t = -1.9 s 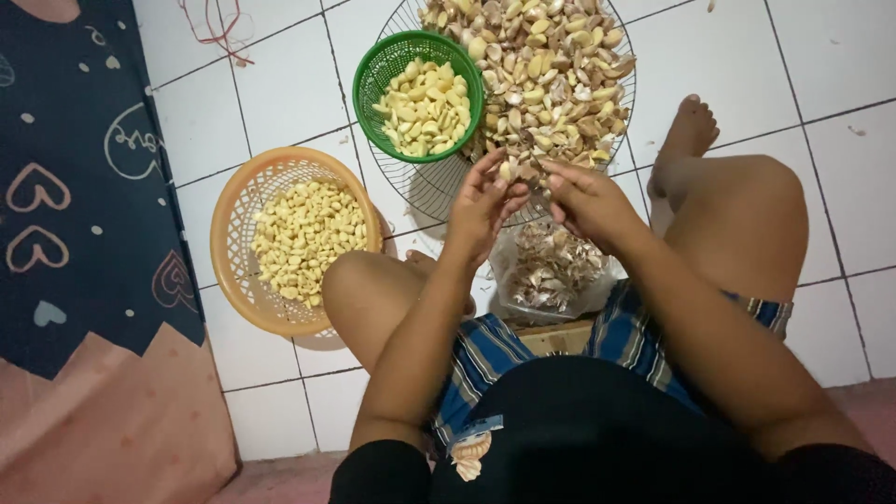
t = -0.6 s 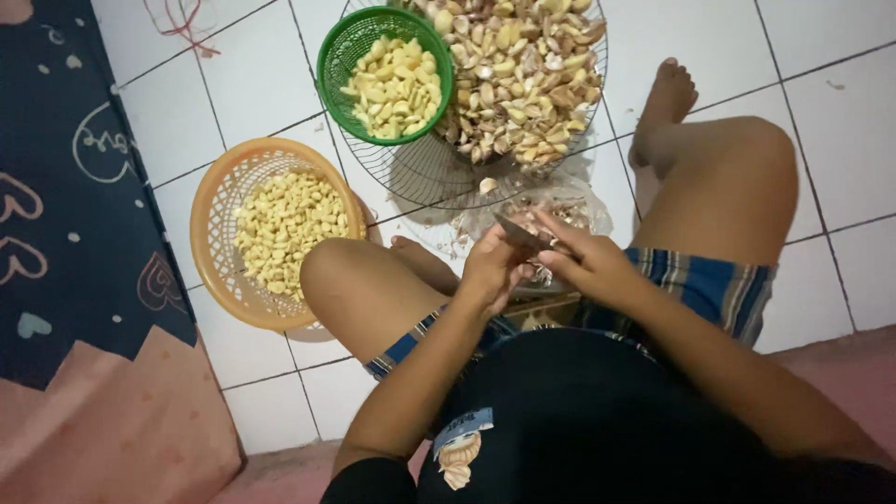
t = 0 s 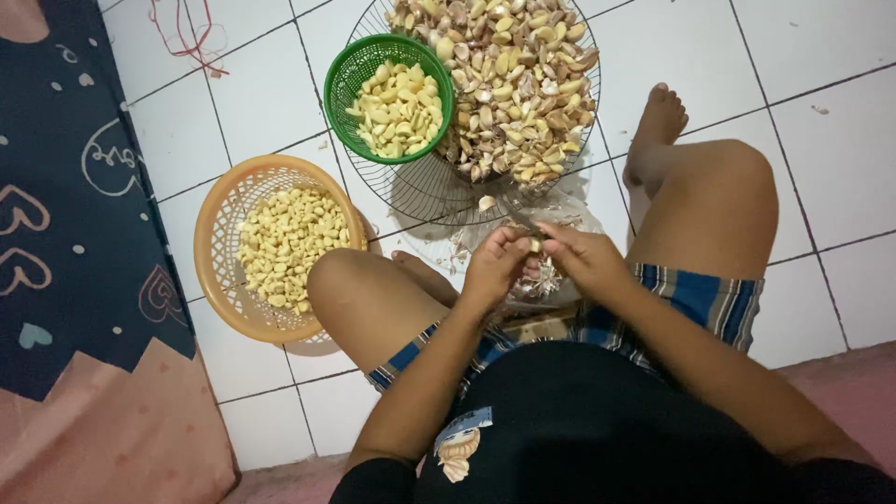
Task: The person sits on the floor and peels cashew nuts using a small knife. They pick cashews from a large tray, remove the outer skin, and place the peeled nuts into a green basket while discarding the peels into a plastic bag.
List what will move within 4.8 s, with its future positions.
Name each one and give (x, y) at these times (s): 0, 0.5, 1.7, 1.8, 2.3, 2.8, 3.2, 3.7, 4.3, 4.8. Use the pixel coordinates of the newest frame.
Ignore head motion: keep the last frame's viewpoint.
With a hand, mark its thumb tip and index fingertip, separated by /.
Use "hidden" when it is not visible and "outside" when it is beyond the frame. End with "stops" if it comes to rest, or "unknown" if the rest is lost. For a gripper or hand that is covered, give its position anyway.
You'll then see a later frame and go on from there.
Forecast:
small knife: (526, 228) (527, 252) (540, 215) (517, 213) (495, 231) (492, 231) (515, 205) (504, 211) (499, 224) (514, 220)
pale garlic-like clove: (533, 245) (403, 157) hidden hidden hidden hidden hidden hidden hidden hidden
pale garlic-like clove: (486, 203) (486, 203) (524, 211) (510, 224) (510, 228) (510, 233) (510, 237) (488, 217) (494, 218) (498, 220)
left hand: (528, 244)/(527, 240) (412, 171)/(407, 153) (517, 211)/(521, 208) (511, 221)/(512, 219) (497, 230)/(497, 221) (502, 232)/(502, 226) (508, 238)/(508, 222) (496, 225)/(485, 207) (510, 237)/(500, 235) (502, 229)/(492, 213)
right hand: (550, 243)/(536, 223) (545, 272)/(535, 256) (554, 231)/(543, 187) (543, 243)/(526, 206) (516, 251)/(497, 213) (515, 250)/(501, 224) (536, 227)/(522, 207) (525, 232)/(518, 191) (515, 241)/(500, 212) (527, 242)/(512, 208)

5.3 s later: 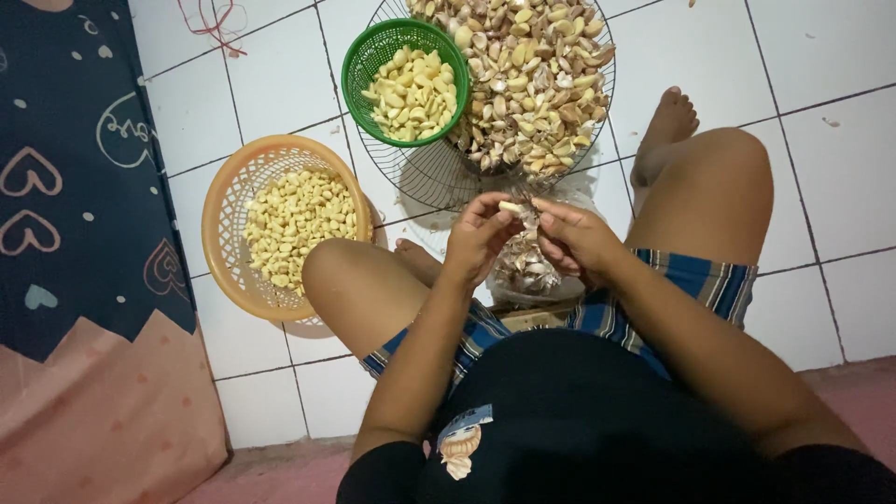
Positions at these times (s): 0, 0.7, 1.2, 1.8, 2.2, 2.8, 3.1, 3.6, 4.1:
small knife: (531, 210) (520, 204) (510, 212) (534, 191) (508, 250) (511, 266) (527, 247) (540, 194) (513, 205)
pale garlic-like clove: (511, 209) (503, 207) (503, 204) (502, 201) (431, 180) hidden hidden hidden hidden
left hand: (509, 212)/(507, 197) (512, 215)/(496, 195) (517, 224)/(507, 212) (500, 206)/(496, 182) (427, 187)/(424, 179) (479, 160)/(477, 159) (500, 166)/(484, 154) (510, 175)/(499, 158) (515, 213)/(508, 199)
right hand: (546, 218)/(527, 197) (534, 224)/(528, 182) (526, 230)/(511, 195) (551, 205)/(540, 186) (529, 266)/(521, 235) (534, 280)/(528, 270) (542, 270)/(537, 252) (555, 223)/(550, 185) (532, 229)/(519, 186)

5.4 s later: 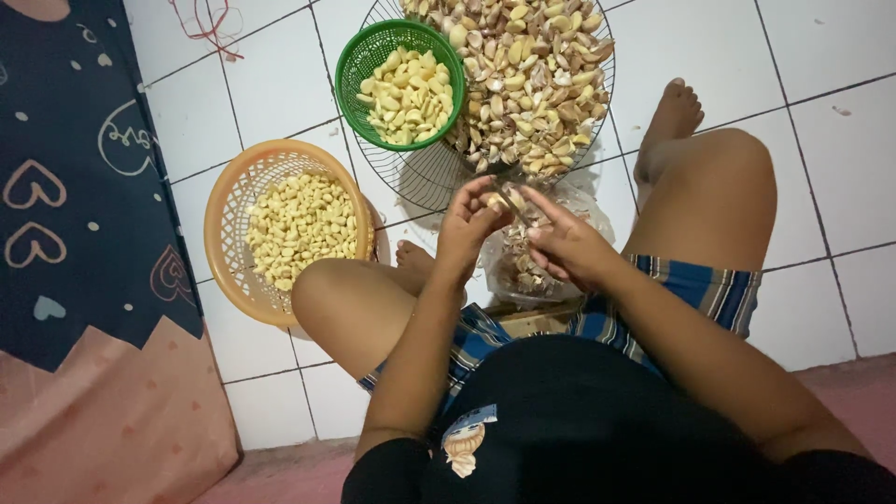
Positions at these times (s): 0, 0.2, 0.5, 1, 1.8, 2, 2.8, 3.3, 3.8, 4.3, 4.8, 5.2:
small knife: (512, 204) (520, 195) (512, 230) (511, 242) (557, 176) (544, 190) (536, 196) (541, 195) (551, 185) (517, 212) (530, 233) (532, 234)
pale garlic-like clove: (494, 202) (501, 206) (447, 194) hidden hidden hidden hidden hidden hidden hidden hidden hidden
pale garlic-like clove: hidden hidden hidden hidden (539, 165) (537, 171) (527, 196) (518, 200) (498, 199) (502, 207) (521, 239) (529, 244)
left hand: (498, 207)/(490, 175) (502, 216)/(494, 177) (452, 202)/(447, 182) (477, 157)/(471, 160) (540, 177)/(537, 161) (538, 199)/(534, 180) (531, 206)/(522, 189) (520, 206)/(514, 189) (489, 206)/(498, 181) (503, 209)/(501, 201) (510, 239)/(517, 229) (535, 241)/(533, 225)
right hand: (531, 234)/(525, 188) (543, 222)/(530, 186) (533, 246)/(517, 216) (542, 270)/(520, 252) (573, 214)/(576, 164) (562, 223)/(557, 177) (553, 219)/(542, 184) (557, 214)/(547, 181) (568, 203)/(561, 165) (537, 239)/(523, 195) (563, 263)/(539, 234) (560, 260)/(544, 231)

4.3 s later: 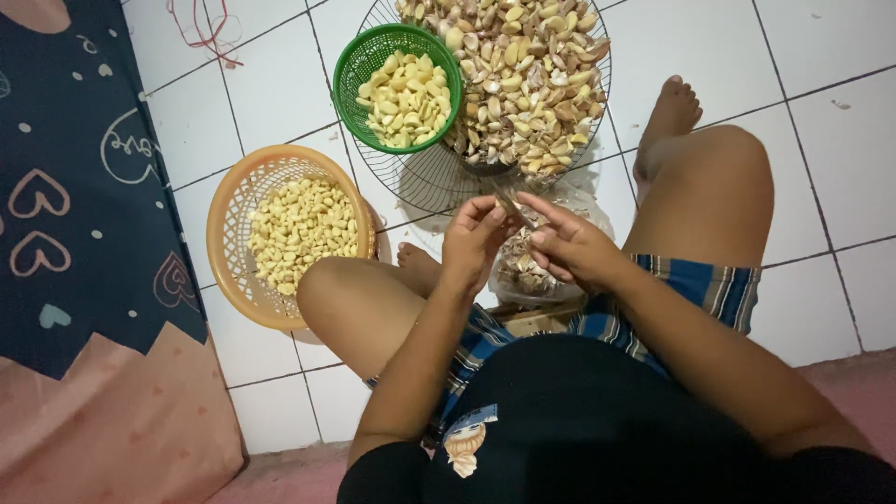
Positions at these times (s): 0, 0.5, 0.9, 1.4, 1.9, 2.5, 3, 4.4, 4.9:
small knife: (515, 211) (529, 232) (530, 233) (530, 218) (517, 230) (526, 215) (529, 218) (536, 219) (532, 234)
pale garlic-like clove: (500, 207) (519, 238) (528, 243) (521, 231) (522, 233) (523, 235) (499, 219) (515, 226) hidden
left hand: (501, 208)/(499, 201) (509, 238)/(515, 228) (534, 240)/(531, 224) (523, 241)/(518, 222) (525, 249)/(513, 234) (528, 245)/(517, 224) (496, 224)/(496, 210) (510, 232)/(513, 218) (403, 129)/(403, 128)
right hand: (535, 238)/(521, 194) (562, 261)/(538, 232) (559, 259)/(542, 229) (556, 249)/(544, 219) (541, 258)/(526, 223) (554, 243)/(538, 216) (555, 248)/(538, 218) (559, 245)/(542, 212) (549, 264)/(539, 227)

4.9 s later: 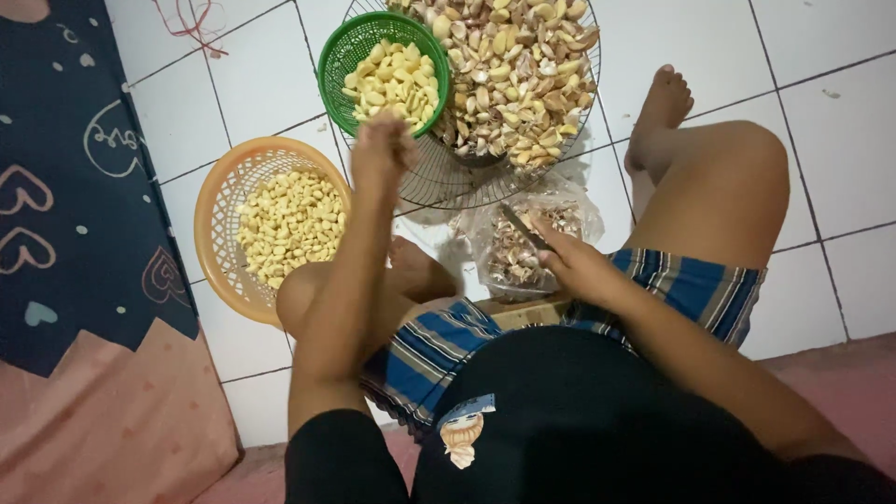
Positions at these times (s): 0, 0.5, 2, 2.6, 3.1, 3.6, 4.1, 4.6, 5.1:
small knife: (524, 228) (517, 228) (508, 220) (518, 206) (522, 217) (522, 212) (514, 212) (543, 201) (514, 244)
left hand: (391, 122)/(392, 121) (450, 154)/(446, 150) (505, 216)/(508, 210) (509, 214)/(511, 196) (511, 223)/(508, 207) (504, 218)/(507, 204) (504, 214)/(503, 204) (510, 224)/(507, 184) (392, 106)/(389, 81)
right hand: (540, 259)/(530, 222) (543, 260)/(522, 231) (526, 245)/(517, 210) (539, 236)/(526, 201) (534, 239)/(528, 194) (541, 235)/(524, 207) (538, 241)/(522, 213) (559, 226)/(548, 193) (540, 268)/(516, 234)

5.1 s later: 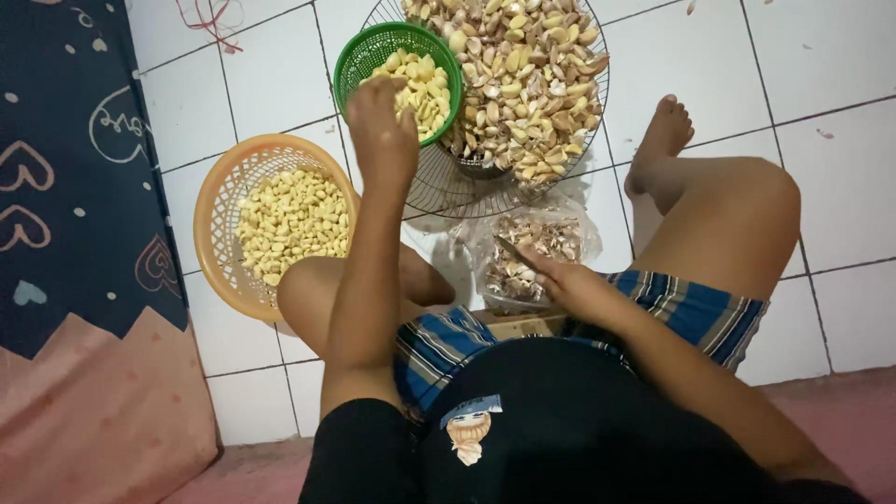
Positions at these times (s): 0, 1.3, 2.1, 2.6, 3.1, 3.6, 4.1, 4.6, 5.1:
small knife: (515, 253) (516, 241) (483, 227) (492, 218) (491, 228) (493, 232) (513, 226) (523, 229) (520, 236)
pale garlic-like clove: hidden hidden hidden hidden (466, 215) (475, 223) (501, 226) (510, 233) (505, 234)
left hand: (406, 110)/(406, 86) (474, 160)/(465, 168) (484, 246)/(478, 237) (488, 237)/(482, 228) (465, 222)/(461, 205) (480, 230)/(477, 210) (496, 227)/(492, 213) (504, 234)/(506, 220) (507, 236)/(503, 214)
right hand: (540, 278)/(518, 243) (532, 271)/(527, 233) (498, 254)/(490, 218) (505, 238)/(496, 214) (505, 244)/(493, 218) (510, 258)/(499, 224) (531, 247)/(518, 218) (540, 246)/(528, 216) (535, 259)/(531, 215)

